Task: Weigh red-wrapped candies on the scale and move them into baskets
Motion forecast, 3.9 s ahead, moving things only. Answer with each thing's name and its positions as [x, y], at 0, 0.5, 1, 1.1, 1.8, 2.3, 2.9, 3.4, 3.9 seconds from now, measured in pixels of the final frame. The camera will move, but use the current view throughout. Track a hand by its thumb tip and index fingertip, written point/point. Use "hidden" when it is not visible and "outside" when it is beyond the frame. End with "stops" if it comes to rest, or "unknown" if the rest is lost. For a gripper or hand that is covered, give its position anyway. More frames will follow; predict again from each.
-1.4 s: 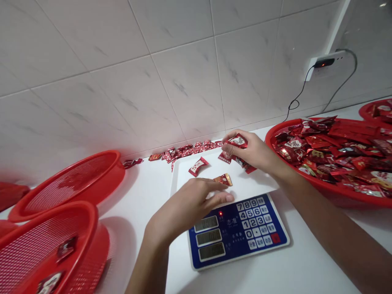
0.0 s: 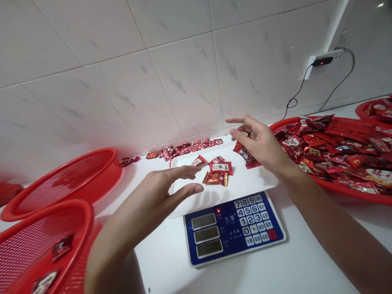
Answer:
handful of small red candies: [246, 149] [243, 147] [248, 127] [247, 128] [234, 172] stops
left hand: [205, 186]/[203, 176] [206, 185]/[205, 171] [206, 185]/[203, 175] [206, 185]/[203, 175] [206, 187]/[204, 174] [196, 187]/[197, 176] [198, 189]/[197, 179] [198, 190]/[198, 177] [204, 195]/[203, 171]
right hand: [228, 132]/[224, 123] [228, 130]/[227, 123] [241, 131]/[236, 115] [240, 132]/[234, 116] [239, 133]/[227, 121] [310, 171]/[291, 151] [307, 135]/[307, 145] [294, 133]/[283, 134] [288, 134]/[281, 143]

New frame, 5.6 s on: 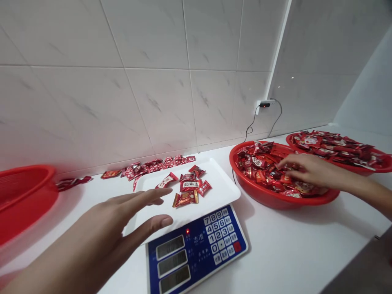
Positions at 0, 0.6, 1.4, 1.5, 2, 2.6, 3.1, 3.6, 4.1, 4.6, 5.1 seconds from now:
red and gold candy: [186, 198] [186, 198] [186, 198] [186, 198] [186, 198] [186, 198] [194, 192] [188, 190] [188, 191] [180, 182] hidden
red candy with white label: [190, 185] [190, 185] [190, 185] [190, 185] [190, 185] [190, 185] hidden hidden hidden [193, 198] [205, 197]
handful of red candy packets: hidden hidden [215, 151] [220, 150] [225, 144] [234, 139] [279, 147] [280, 150] [280, 148] [279, 148] [275, 153]
left hand: [165, 218]/[165, 191] [163, 222]/[165, 195] [133, 225]/[137, 199] [137, 222]/[138, 199] [143, 218]/[150, 193] [193, 190]/[183, 158] [208, 201]/[204, 180] [199, 190]/[197, 183] [200, 193]/[197, 185] [196, 180]/[192, 177] [217, 193]/[213, 184]
right hand: [285, 173]/[276, 168] [258, 148]/[262, 152] [204, 145]/[209, 147] [211, 144]/[216, 146] [218, 137]/[223, 144] [226, 129]/[228, 135] [268, 148]/[274, 153] [268, 154]/[267, 156] [267, 151]/[265, 153] [266, 150]/[264, 152] [262, 159]/[261, 154]

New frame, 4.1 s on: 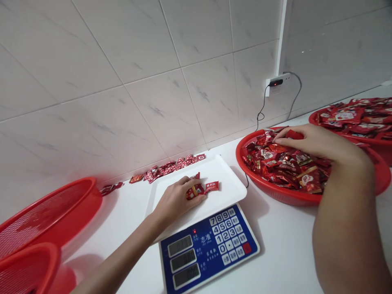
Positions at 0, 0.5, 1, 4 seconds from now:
red and gold candy: [194, 192] [182, 185] hidden hidden
red candy with white label: hidden [197, 199] [210, 198] hidden
handful of red candy packets: [293, 136] [291, 135] [287, 142] hidden
left hand: [204, 194]/[203, 185] [197, 182]/[195, 178] [220, 193]/[219, 182] [153, 170]/[153, 160]
right hand: [275, 141]/[275, 144] [274, 140]/[274, 142] [271, 151]/[270, 144] [239, 130]/[244, 121]

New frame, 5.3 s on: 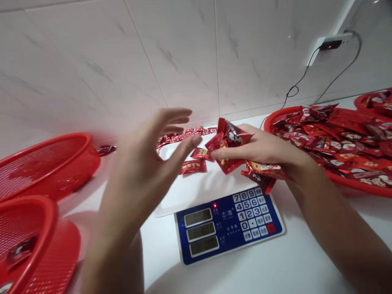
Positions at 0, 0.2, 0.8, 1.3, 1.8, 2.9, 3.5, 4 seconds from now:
bunch of assorted red candy packets: [242, 155] [247, 172] [260, 153] [256, 159] [255, 146] [247, 112] [248, 111] [249, 107]
dark red candy: [235, 136] [222, 149] [197, 155] [207, 162] [218, 169] [218, 169] [218, 169] hidden
red packet with gold print: [225, 154] [222, 171] [235, 144] [222, 156] [194, 182] hidden [196, 183] [196, 183]
large red and gold patterned packet: [267, 170] [265, 182] [281, 161] [269, 166] [268, 156] [235, 142] [208, 153] [215, 177]
small red candy packet: hidden hidden hidden hidden hidden hidden [196, 136] [171, 123]
left hand: [203, 138]/[196, 115] [226, 154]/[231, 137] [187, 152]/[192, 149] [224, 150]/[215, 140] [196, 174]/[191, 167] [236, 157]/[239, 145] [199, 141]/[189, 144] [187, 124]/[174, 133]
right hand: [213, 159]/[214, 153] [208, 177]/[209, 167] [225, 139]/[228, 140] [214, 149]/[220, 145] [221, 120]/[229, 127] [229, 97]/[232, 94] [233, 110]/[238, 97] [236, 108]/[239, 93]

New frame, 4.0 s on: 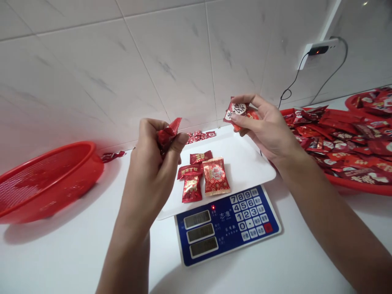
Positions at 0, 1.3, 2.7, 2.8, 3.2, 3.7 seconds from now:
bunch of assorted red candy packets: [240, 115] [229, 122] [237, 123] [236, 121] [215, 146] [246, 118]
small red candy packet: [169, 134] [180, 141] [181, 141] [181, 141] [197, 144] hidden
orange-red candy: [246, 121] [236, 178] stops
left hand: [183, 134]/[172, 143] [191, 141]/[182, 154] [192, 141]/[184, 154] [193, 141]/[184, 153] [196, 143]/[189, 121] [245, 185]/[224, 142]
right hand: [227, 117]/[231, 103] [220, 123]/[218, 117] [225, 127]/[220, 117] [228, 127]/[220, 115] [202, 146]/[201, 141] [231, 117]/[240, 116]

